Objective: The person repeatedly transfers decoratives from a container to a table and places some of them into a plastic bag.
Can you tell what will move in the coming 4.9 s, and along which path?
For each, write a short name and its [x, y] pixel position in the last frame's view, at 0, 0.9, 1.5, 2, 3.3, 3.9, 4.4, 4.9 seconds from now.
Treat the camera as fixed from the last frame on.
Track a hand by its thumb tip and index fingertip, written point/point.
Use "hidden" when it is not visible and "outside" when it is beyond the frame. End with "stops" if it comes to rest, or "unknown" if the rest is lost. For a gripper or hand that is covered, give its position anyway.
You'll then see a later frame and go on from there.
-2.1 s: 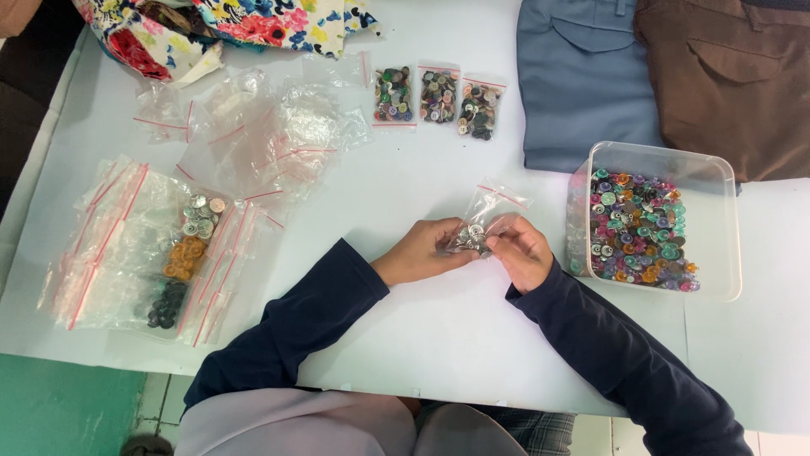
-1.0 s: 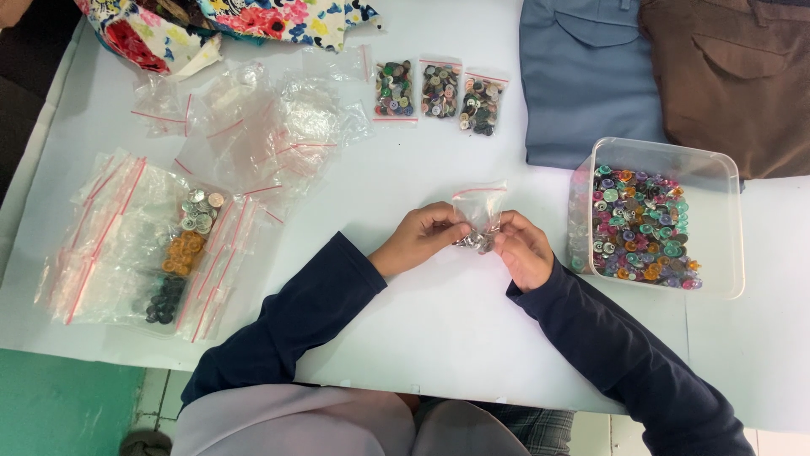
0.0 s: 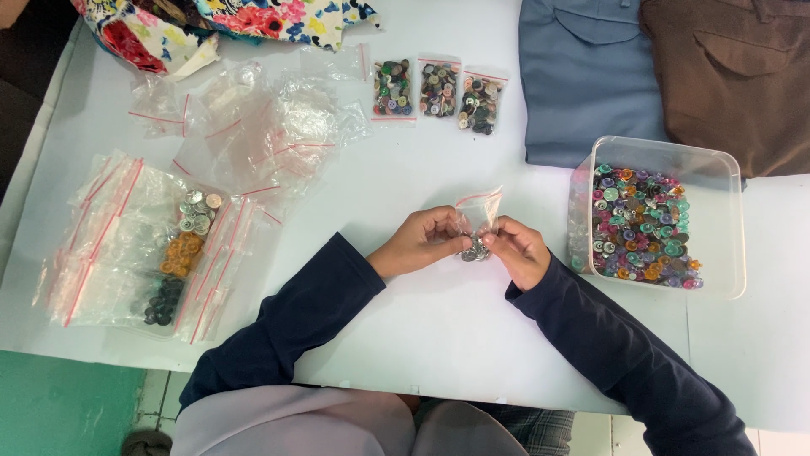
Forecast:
small zip bag of silver buttons: [476, 228] [476, 231] [480, 236] [485, 236] [465, 252] [464, 260] stops
left hand: [470, 244]/[468, 238] [478, 261]/[465, 247] [478, 260]/[475, 241] [474, 250]/[473, 242] [465, 256]/[475, 243] [465, 232]/[455, 237] stops

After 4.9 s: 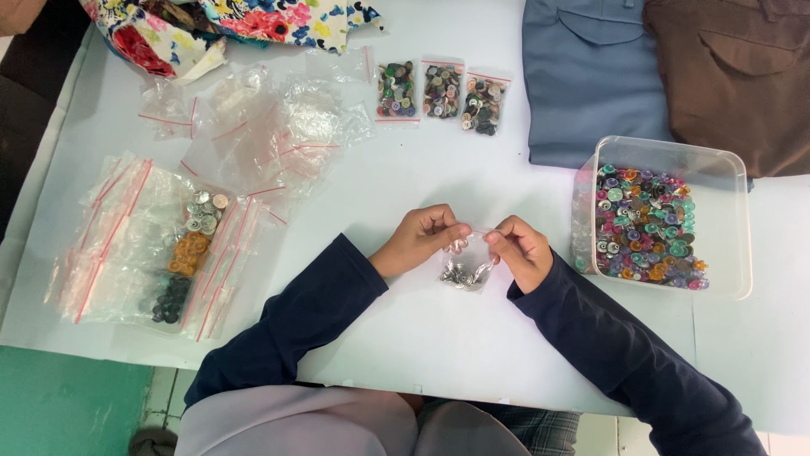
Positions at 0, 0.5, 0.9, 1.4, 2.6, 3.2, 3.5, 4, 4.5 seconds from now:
small zip bag of silver buttons: [466, 261] [465, 272] [464, 274] [463, 261] [409, 243] [146, 263] [172, 272] [198, 253] [199, 244]
left hand: [468, 230]/[460, 237] [471, 239]/[464, 243] [472, 244]/[468, 245] [463, 226]/[457, 241] [373, 272]/[375, 263] [120, 285]/[117, 304] [125, 298]/[110, 318] [188, 280]/[177, 281] [179, 276]/[173, 278]
right hand: [491, 235]/[492, 246] [484, 239]/[486, 249] [480, 243]/[481, 248] [489, 232]/[491, 243] [418, 250]/[414, 249] [141, 243]/[127, 221] [183, 237]/[158, 229] [224, 246]/[203, 230] [217, 251]/[210, 236]

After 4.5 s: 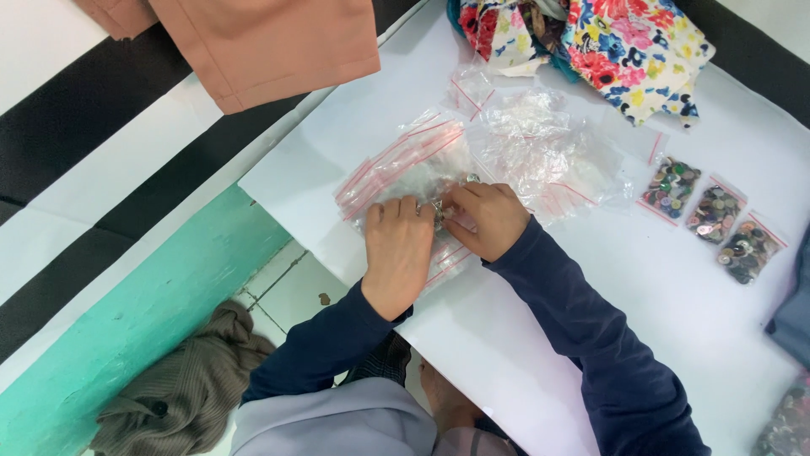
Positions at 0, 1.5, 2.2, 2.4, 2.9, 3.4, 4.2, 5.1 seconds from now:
left hand: [418, 226]/[420, 227] outside outside [796, 452]/outside outside outside outside outside
right hand: [446, 223]/[449, 207] outside [758, 453]/[801, 426] [767, 448]/[798, 423] outside outside [773, 447]/[808, 429] outside

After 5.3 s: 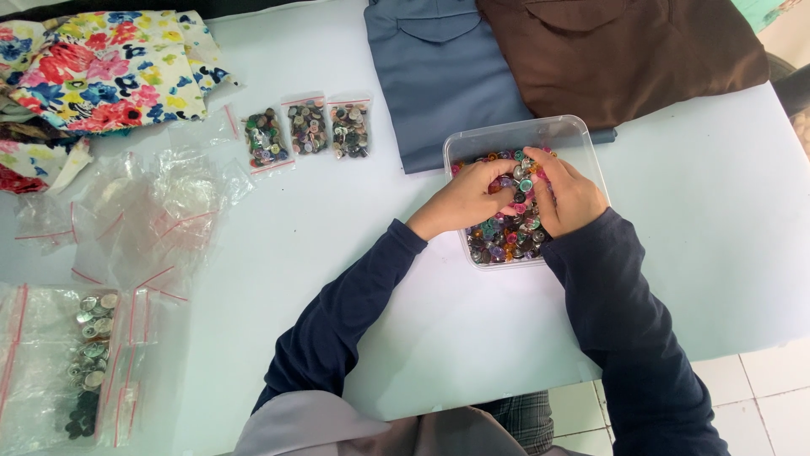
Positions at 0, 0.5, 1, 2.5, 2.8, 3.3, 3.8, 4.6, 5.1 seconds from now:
pink button: hidden hidden hidden [515, 192] [464, 187] [386, 226] [375, 217] stops
left hand: [508, 189]/[524, 170] [517, 188]/[524, 160] [519, 185]/[516, 142] [521, 198]/[524, 183] [474, 196]/[472, 182] [382, 226]/[382, 220] [378, 225]/[377, 208] [378, 227]/[375, 218] [382, 229]/[374, 211]
right hand: [534, 174]/[525, 151] [525, 175]/[525, 152] [533, 175]/[529, 150] [527, 173]/[532, 165] [587, 178]/[580, 153] [394, 261]/[390, 258] [389, 234]/[385, 220] [401, 224]/[409, 216] [395, 253]/[393, 225]

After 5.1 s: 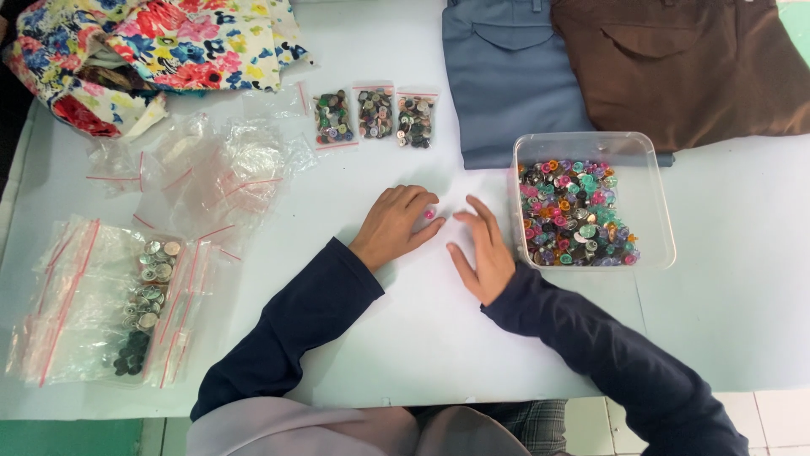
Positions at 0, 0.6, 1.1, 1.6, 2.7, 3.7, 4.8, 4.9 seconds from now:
pink button: hidden hidden hidden hidden hidden [580, 206] [426, 250] [411, 254]
left hand: [440, 219]/[436, 202] [538, 243]/[537, 209] [542, 216]/[540, 210] [574, 186]/[589, 175] [571, 175]/[601, 167] [545, 214]/[542, 216] [360, 225]/[358, 213] [365, 228]/[367, 219]
right hand: [452, 244]/[456, 216] [548, 251]/[550, 205] [552, 228]/[549, 218] [594, 194]/[589, 178] [612, 187]/[597, 174] [576, 212]/[575, 201] [427, 266]/[421, 264] [413, 253]/[409, 247]

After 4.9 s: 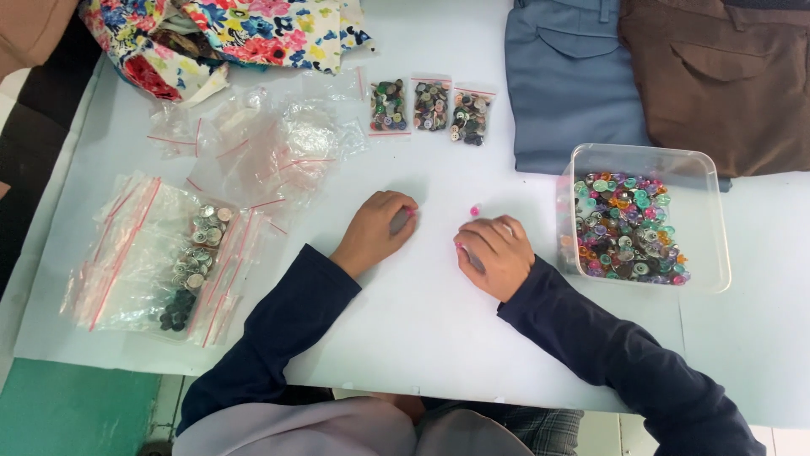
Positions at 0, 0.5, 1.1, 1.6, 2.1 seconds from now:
pink button: [458, 247] [444, 207] [447, 210] [472, 212] [471, 211]
right hand: [460, 246]/[458, 240] [444, 210]/[443, 206] [445, 213]/[444, 208] [471, 212]/[470, 203] [473, 213]/[469, 201]

